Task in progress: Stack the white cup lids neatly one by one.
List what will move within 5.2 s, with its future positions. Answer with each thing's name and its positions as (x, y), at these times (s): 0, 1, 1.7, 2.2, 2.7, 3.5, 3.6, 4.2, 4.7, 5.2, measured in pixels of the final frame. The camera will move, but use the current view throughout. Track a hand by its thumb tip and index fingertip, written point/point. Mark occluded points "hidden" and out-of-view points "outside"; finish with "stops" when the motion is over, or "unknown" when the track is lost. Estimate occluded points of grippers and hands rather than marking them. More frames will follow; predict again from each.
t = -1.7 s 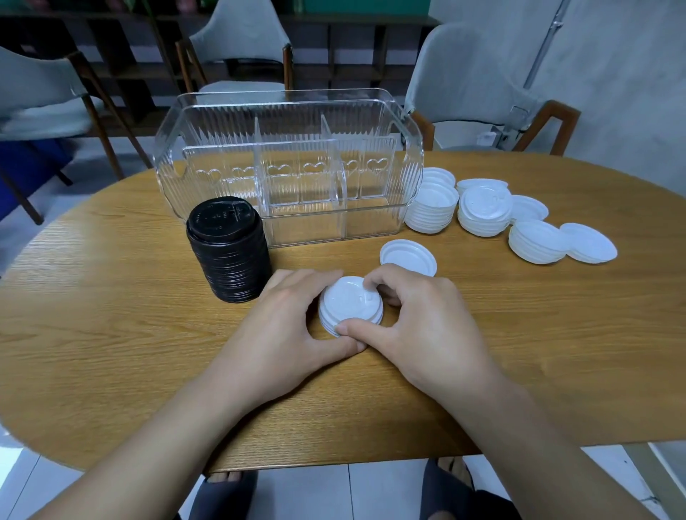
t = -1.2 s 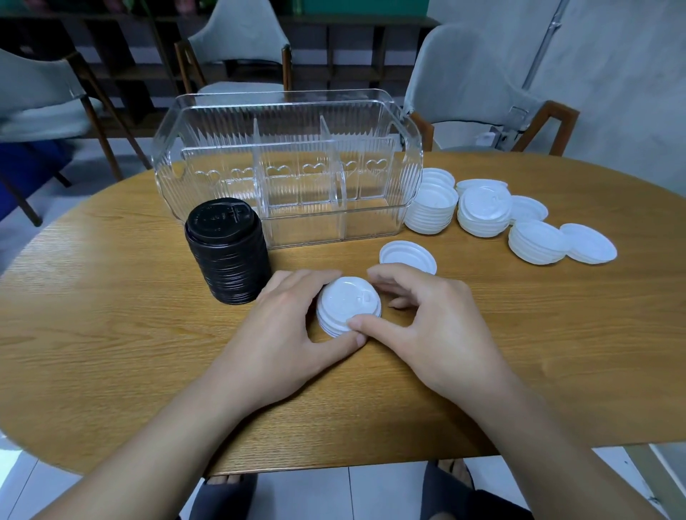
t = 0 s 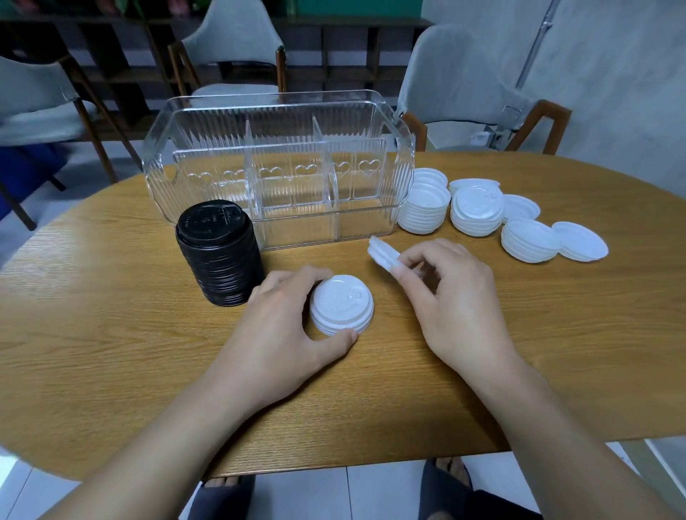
white cup lid: (387, 255) (347, 272) (340, 297) (341, 299) (340, 299) (374, 279) stops
stack of white cup lids: (423, 208) (423, 208) (423, 208) (423, 208) (423, 208) (423, 208) (418, 207) (428, 241) (432, 232) (432, 232)
white cup lid: hidden hidden hidden hidden hidden hidden hidden (432, 230) (428, 230) (383, 262)
left hand: (357, 337)/(338, 283) (346, 311)/(334, 238) (358, 339)/(310, 230) (349, 331)/(308, 237) (354, 338)/(325, 256) (384, 308)/(363, 244) (386, 306)/(364, 242) (383, 309)/(361, 245) (384, 321)/(360, 251) (387, 303)/(366, 219)
right hand: (399, 269)/(401, 272) (362, 308)/(370, 233) (339, 325)/(348, 272) (341, 321)/(342, 266) (335, 327)/(347, 272) (425, 244)/(435, 211) (425, 221)/(428, 194) (433, 260)/(435, 259) (430, 254)/(442, 252) (415, 257)/(407, 243)

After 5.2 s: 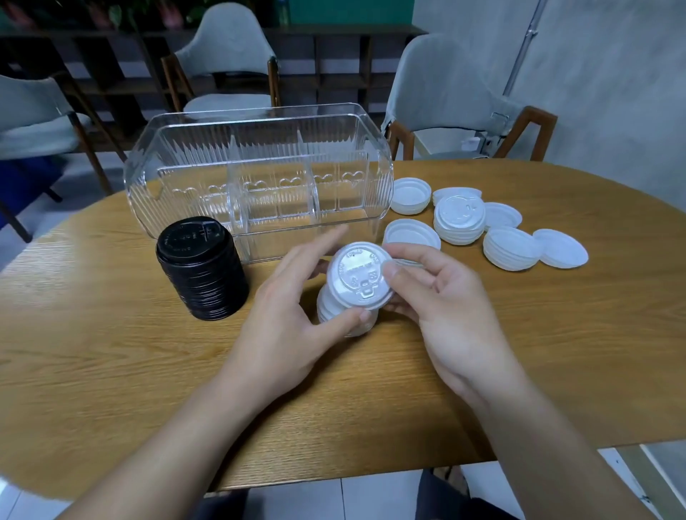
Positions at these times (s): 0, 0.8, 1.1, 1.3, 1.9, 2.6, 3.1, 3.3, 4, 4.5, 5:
stack of white cup lids: (413, 238) (413, 238) (413, 238) (413, 238) (413, 238) (400, 249) (400, 258) stops
white cup lid: (360, 276) (359, 287) (346, 303) (345, 305) (349, 306) (345, 306) (345, 306) (345, 306) (345, 306) (345, 306) hidden
white cup lid: (412, 235) (412, 235) (412, 235) (412, 235) (412, 235) (412, 235) (405, 245) (403, 250) (405, 233) (351, 284) (342, 282)
left hand: (364, 316)/(342, 233) (369, 343)/(317, 240) (355, 340)/(314, 238) (350, 344)/(320, 244) (357, 346)/(326, 251) (367, 344)/(346, 281) (366, 344)/(345, 279) (366, 343)/(344, 279) (367, 343)/(344, 278) (359, 330)/(331, 245) (358, 316)/(329, 260)
right hand: (391, 270)/(384, 256) (353, 314)/(370, 255) (351, 324)/(350, 265) (351, 324)/(347, 268) (345, 338)/(354, 269) (400, 275)/(407, 252) (407, 278)/(411, 277) (412, 271)/(414, 269) (405, 257)/(410, 258) (387, 270)/(359, 268) (347, 310)/(357, 257)

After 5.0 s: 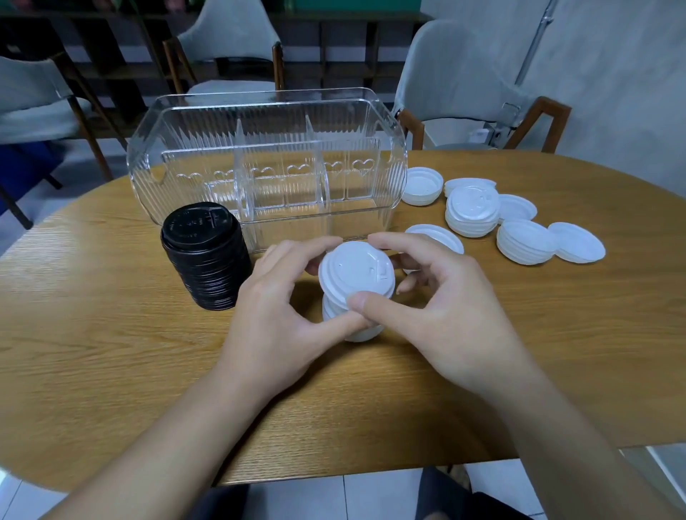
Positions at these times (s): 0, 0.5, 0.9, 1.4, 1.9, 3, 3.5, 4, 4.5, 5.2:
stack of white cup lids: (434, 241) (434, 241) (434, 241) (434, 241) (434, 241) (422, 260) (435, 261) stops
white cup lid: (357, 272) (361, 286) (355, 294) (354, 296) (353, 294) (351, 289) (351, 289) (351, 289) (351, 289) hidden
white cup lid: (434, 239) (434, 239) (434, 239) (434, 239) (434, 239) (424, 250) (417, 235) (350, 266) (365, 267) (351, 288)
left hand: (372, 309)/(341, 249) (379, 350)/(334, 232) (366, 338)/(329, 236) (366, 339)/(328, 243) (363, 333)/(327, 241) (365, 327)/(338, 250) (375, 334)/(343, 246) (364, 309)/(333, 235) (377, 330)/(329, 228) (369, 330)/(318, 219)
right hand: (360, 302)/(372, 246) (353, 307)/(367, 254) (352, 319)/(360, 260) (351, 319)/(360, 262) (347, 317)/(363, 275) (414, 278)/(426, 279) (415, 254)/(427, 260) (375, 268)/(384, 234) (361, 294)/(379, 239) (348, 311)/(355, 248)

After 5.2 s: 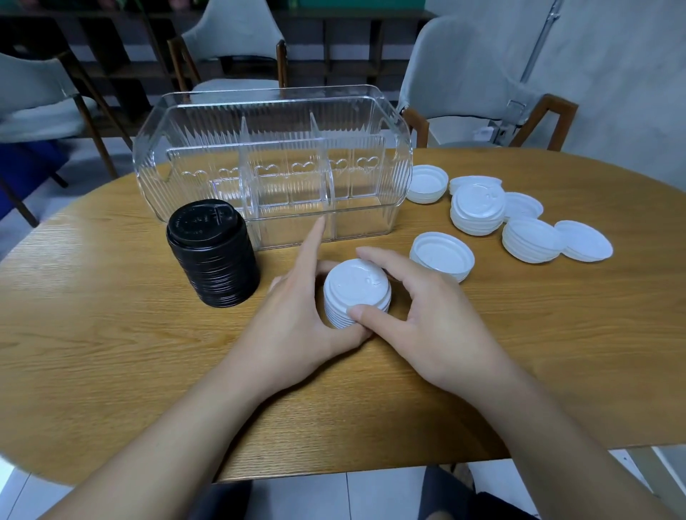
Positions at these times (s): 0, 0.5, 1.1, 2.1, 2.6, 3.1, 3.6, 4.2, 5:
stack of white cup lids: (442, 256) (442, 256) (436, 261) (433, 265) (433, 265) (433, 265) (433, 265) (433, 265) (422, 268)
white cup lid: (442, 253) (442, 253) (435, 252) (394, 241) (363, 261) (377, 267) (357, 284) (360, 284) (352, 285)
left hand: (374, 327)/(323, 216) (370, 330)/(348, 247) (382, 319)/(354, 251) (376, 311)/(336, 219) (373, 304)/(340, 237) (388, 327)/(336, 222) (375, 327)/(332, 221) (372, 326)/(345, 241) (384, 318)/(353, 250)
right hand: (353, 309)/(360, 245) (348, 311)/(365, 252) (418, 274)/(432, 271) (408, 250)/(417, 237) (387, 273)/(390, 230) (378, 289)/(388, 242) (360, 305)/(363, 256) (357, 303)/(369, 257) (422, 283)/(421, 286)

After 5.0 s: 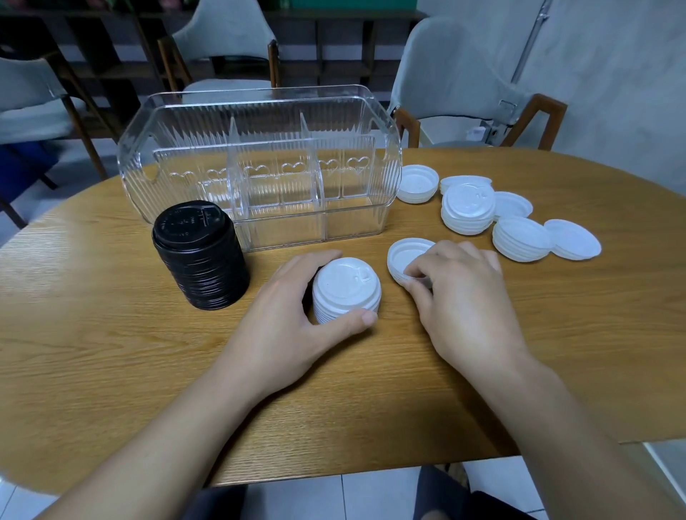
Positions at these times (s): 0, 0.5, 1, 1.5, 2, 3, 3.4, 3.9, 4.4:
white cup lid: (411, 259) (411, 257) (359, 259) (358, 266) (353, 269) (346, 284) (339, 275) stops
white cup lid: hidden hidden hidden (410, 275) (410, 275) (410, 275) (412, 262) (405, 260) (399, 241)
left hand: (373, 319)/(343, 251) (377, 323)/(344, 251) (373, 316)/(333, 225) (367, 309)/(341, 239) (377, 329)/(326, 219) (365, 328)/(331, 229) (360, 308)/(326, 237) (360, 311)/(332, 238) (374, 320)/(339, 237)
right hand: (412, 283)/(411, 286) (398, 280)/(422, 279) (390, 249)/(393, 223) (358, 303)/(371, 223) (349, 291)/(365, 238) (338, 310)/(358, 254) (397, 290)/(409, 269) (406, 284)/(412, 289) (404, 252)/(411, 256)

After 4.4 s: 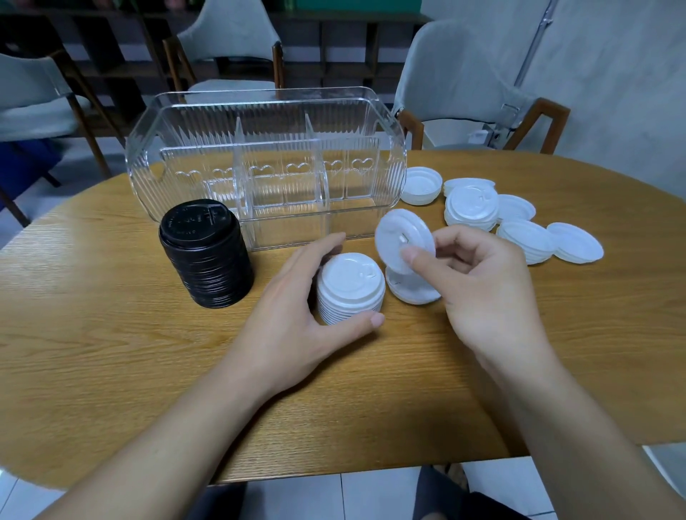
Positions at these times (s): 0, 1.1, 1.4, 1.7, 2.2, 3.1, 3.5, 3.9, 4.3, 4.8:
white cup lid: (404, 241) (367, 267) (355, 276) (349, 279) (353, 284) (342, 275) (342, 275) (342, 275) (342, 275) hidden
white cup lid: (413, 286) (413, 286) (413, 286) (413, 286) (413, 286) (408, 276) (402, 259) (365, 230) (351, 250) (336, 259)
left hand: (378, 320)/(344, 237) (385, 321)/(343, 241) (387, 334)/(331, 218) (374, 325)/(320, 215) (370, 330)/(324, 221) (366, 299)/(339, 247) (367, 301)/(340, 247) (374, 308)/(327, 215) (350, 285)/(329, 229) (338, 277)/(322, 224)
right hand: (408, 252)/(415, 257) (369, 295)/(386, 226) (356, 295)/(367, 241) (353, 301)/(353, 241) (354, 306)/(358, 244) (390, 297)/(398, 294) (403, 272)/(408, 278) (408, 241)/(394, 241) (398, 247)/(382, 242) (349, 285)/(363, 231)

